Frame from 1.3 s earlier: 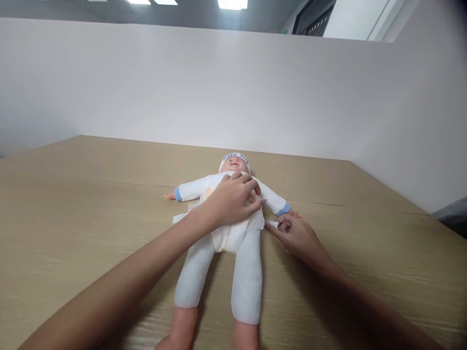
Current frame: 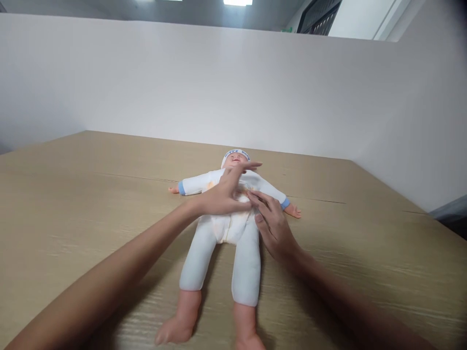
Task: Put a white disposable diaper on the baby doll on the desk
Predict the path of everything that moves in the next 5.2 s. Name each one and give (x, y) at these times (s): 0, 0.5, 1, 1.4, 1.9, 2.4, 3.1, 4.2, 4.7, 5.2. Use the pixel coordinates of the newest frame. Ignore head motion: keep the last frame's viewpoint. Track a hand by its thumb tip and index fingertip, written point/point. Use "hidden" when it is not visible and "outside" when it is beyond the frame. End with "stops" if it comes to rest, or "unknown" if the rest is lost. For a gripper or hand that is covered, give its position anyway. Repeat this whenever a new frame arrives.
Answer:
left hand: (257, 204)/(262, 170) (190, 208)/(187, 206) (190, 202)/(180, 213) (198, 183)/(190, 196) (214, 174)/(217, 194) (218, 186)/(214, 193) (226, 256)/(215, 253) (225, 234)/(213, 225) (228, 237)/(220, 242) (221, 224)/(217, 233)
right hand: (255, 215)/(246, 194) (253, 206)/(246, 187) (213, 182)/(211, 177) (205, 199)/(207, 210) (216, 189)/(226, 194) (225, 186)/(227, 182) (251, 255)/(252, 253) (242, 239)/(252, 231) (238, 242)/(245, 241) (241, 240)/(248, 242)

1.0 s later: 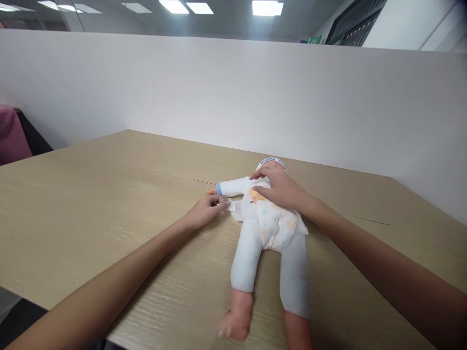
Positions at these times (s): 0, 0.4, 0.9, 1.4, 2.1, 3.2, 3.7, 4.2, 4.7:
left hand: (232, 202)/(221, 211) (244, 185)/(233, 197) (264, 178)/(261, 198) (262, 190)/(253, 196) (277, 258)/(264, 255) (272, 237)/(258, 227) (278, 240)/(265, 244) (273, 227)/(263, 236) (268, 235)/(258, 222)
right hand: (255, 185)/(252, 180) (248, 201)/(248, 211) (258, 192)/(268, 198) (268, 190)/(269, 187) (298, 262)/(297, 260) (287, 244)/(297, 237) (284, 246)/(288, 247) (288, 246)/(291, 249) (294, 262)/(293, 245)

